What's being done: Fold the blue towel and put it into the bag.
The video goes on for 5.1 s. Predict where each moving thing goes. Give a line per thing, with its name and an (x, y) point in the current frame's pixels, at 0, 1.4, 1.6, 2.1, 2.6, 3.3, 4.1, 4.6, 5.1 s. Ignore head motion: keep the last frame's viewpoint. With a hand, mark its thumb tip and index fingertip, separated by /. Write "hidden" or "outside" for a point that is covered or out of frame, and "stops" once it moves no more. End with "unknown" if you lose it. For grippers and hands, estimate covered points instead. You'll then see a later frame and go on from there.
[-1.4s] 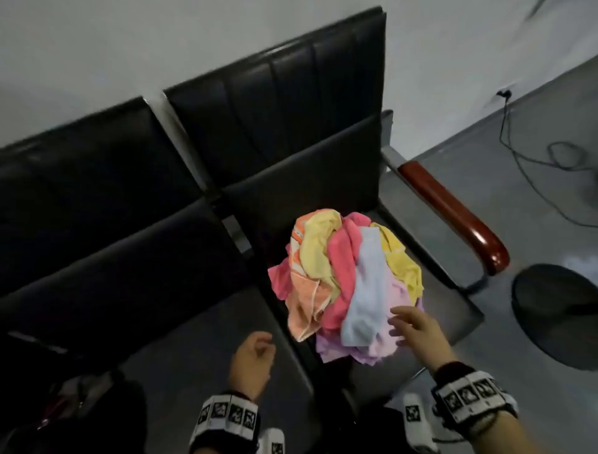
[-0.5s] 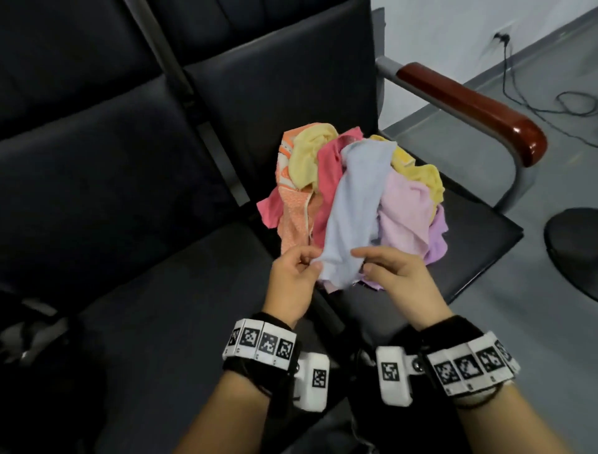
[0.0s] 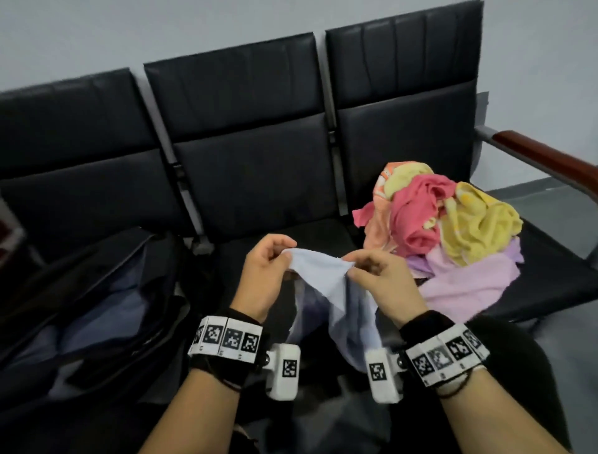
light blue towel: (332, 300) (265, 257) (266, 254) (240, 252) (271, 289) (276, 270) (278, 318) (277, 322) (261, 319)
left hand: (289, 255)/(298, 249) (223, 252)/(226, 255) (200, 268)/(211, 265) (182, 209)/(185, 186) (227, 237)/(235, 240) (213, 238)/(214, 223) (279, 290)/(271, 264) (259, 280)/(264, 270) (226, 267)/(240, 253)
right hand: (349, 273)/(343, 262) (277, 194)/(264, 189) (294, 177)/(279, 171) (227, 195)/(231, 204) (301, 264)/(300, 268) (309, 238)/(297, 234) (282, 263)/(270, 255) (277, 280)/(270, 252) (278, 295)/(287, 296)

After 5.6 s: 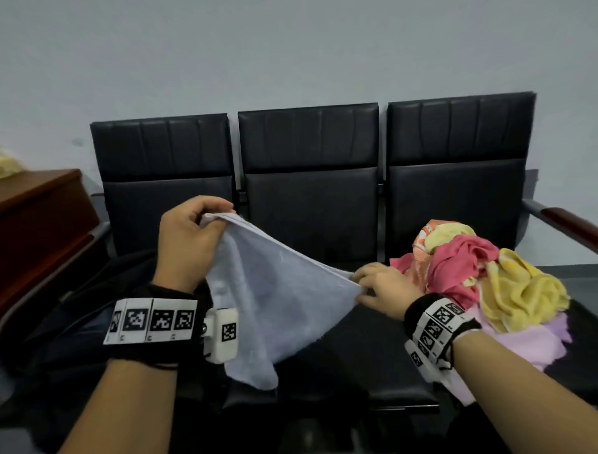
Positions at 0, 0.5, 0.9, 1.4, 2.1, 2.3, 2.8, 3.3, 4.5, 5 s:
light blue towel: (276, 295) (302, 294) (302, 290) (309, 231) (328, 344) (328, 338) (329, 340) (329, 334) (300, 337) (300, 331)
left hand: (224, 220)/(233, 208) (221, 237)/(225, 230) (231, 246)/(235, 242) (234, 221)/(237, 219) (255, 341)/(258, 339) (261, 322)/(265, 319) (267, 329)/(266, 319) (274, 339)/(277, 333) (267, 346)/(271, 331) (298, 368)/(295, 349)
right hand: (356, 299)/(356, 296) (383, 233)/(384, 236) (376, 228)/(373, 226) (382, 200)/(380, 199) (394, 318)/(391, 318) (391, 308)/(389, 307) (386, 320)/(393, 316) (373, 309)/(373, 306) (312, 363)/(307, 356) (323, 351)/(315, 351)

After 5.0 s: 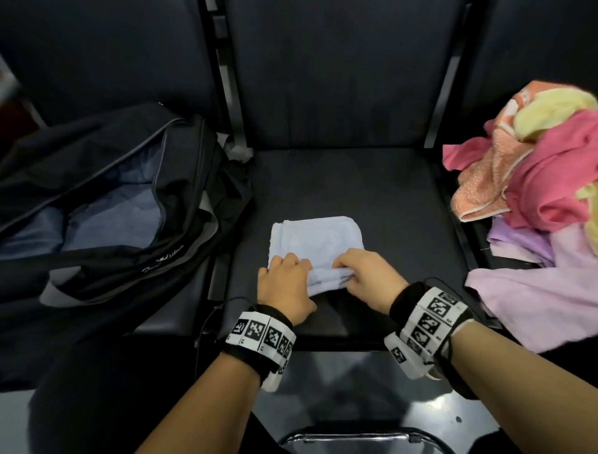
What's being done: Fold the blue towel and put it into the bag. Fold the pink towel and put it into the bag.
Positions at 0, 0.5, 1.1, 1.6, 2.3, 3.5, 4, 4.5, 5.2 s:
light blue towel: (316, 251) (322, 253) (331, 263) (330, 269) (204, 202) (159, 178) (173, 173) (192, 169) hidden
black duffel bag with blue lining: (110, 232) (110, 232) (110, 232) (110, 232) (110, 232) (90, 233) (89, 209) (96, 221) (122, 215)
left hand: (312, 297)/(308, 272) (298, 277)/(303, 272) (294, 254)/(292, 249) (289, 260)/(286, 257) (211, 204)/(208, 176) (160, 187)/(158, 182) (175, 187)/(169, 180) (185, 163)/(189, 159) (366, 146)/(374, 139)
right hand: (348, 280)/(337, 279) (360, 288)/(353, 282) (363, 248)/(375, 237) (357, 253)/(372, 254) (190, 164)/(172, 133) (181, 102)/(180, 104) (174, 70)/(167, 67) (190, 100)/(186, 99) (435, 151)/(437, 127)

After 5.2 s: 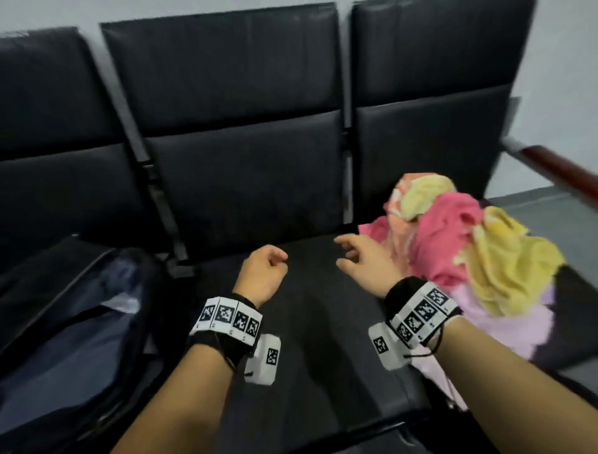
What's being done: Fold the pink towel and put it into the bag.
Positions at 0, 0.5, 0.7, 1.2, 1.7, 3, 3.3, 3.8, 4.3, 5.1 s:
bright pink towel: (444, 236) (431, 231) (430, 229) (438, 221) (371, 257) (286, 361) (291, 347) (302, 311) (312, 266) (300, 277)
left hand: (283, 265)/(289, 259) (431, 276)/(425, 259) (433, 275)/(427, 259) (434, 229)/(443, 231) (340, 240)/(354, 243) (263, 306)/(282, 310) (279, 325)/(285, 312) (269, 310)/(260, 318) (214, 329)/(217, 330) (190, 302)/(187, 306)
right hand: (336, 262)/(334, 241) (461, 270)/(454, 246) (452, 268)/(443, 243) (445, 231)/(438, 209) (388, 244)/(376, 240) (288, 315)/(266, 295) (307, 271)/(294, 276) (332, 227)/(319, 232) (379, 191)/(367, 191) (378, 211)/(368, 210)

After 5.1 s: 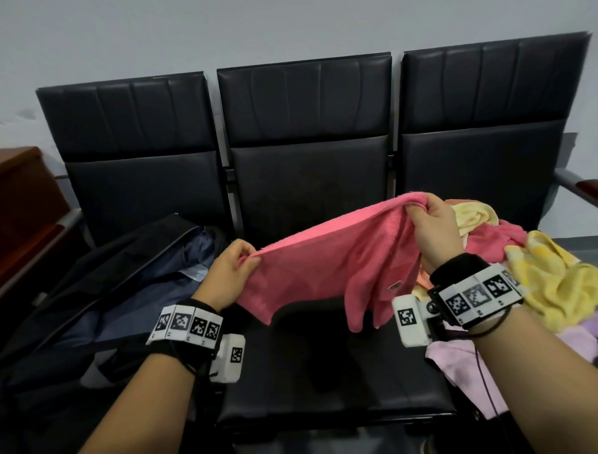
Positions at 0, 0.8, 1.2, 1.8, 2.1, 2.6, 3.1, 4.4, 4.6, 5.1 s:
bright pink towel: (341, 262) (328, 305) (318, 291) (324, 300) (316, 303) (317, 307) (310, 321) (287, 280) (286, 281) (291, 270)
left hand: (257, 257)/(255, 258) (336, 271)/(337, 266) (303, 248)/(301, 251) (243, 247)/(257, 238) (293, 256)/(301, 242) (303, 268)/(322, 253) (300, 262)/(314, 253) (180, 228)/(189, 218) (180, 228)/(190, 219) (180, 230)/(191, 224)
right hand: (411, 203)/(401, 200) (340, 255)/(333, 255) (367, 273)/(358, 273) (399, 246)/(390, 248) (342, 277)/(328, 264) (313, 256)/(321, 261) (307, 277)/(318, 281) (379, 256)/(372, 257) (384, 256)/(377, 259) (396, 216)/(395, 216)

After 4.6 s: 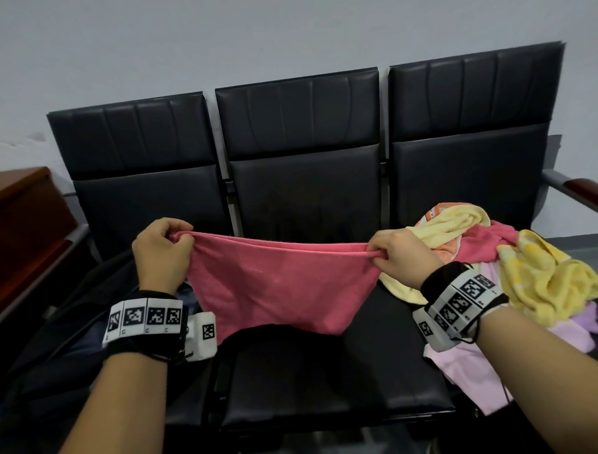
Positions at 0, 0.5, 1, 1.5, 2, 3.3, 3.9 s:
bright pink towel: (283, 284) (288, 273) (292, 274) (294, 220) (320, 324) (329, 346) (297, 348)
left hand: (183, 238)/(193, 228) (183, 239)/(193, 233) (176, 229)/(189, 229) (186, 205)/(197, 194) (227, 319)/(236, 322) (257, 349)/(263, 344) (277, 331)/(282, 337)
right hand: (376, 257)/(369, 260) (384, 219)/(383, 219) (399, 196)/(396, 193) (390, 171)/(385, 167) (408, 288)/(411, 295) (390, 327)/(391, 327) (297, 330)/(294, 316)

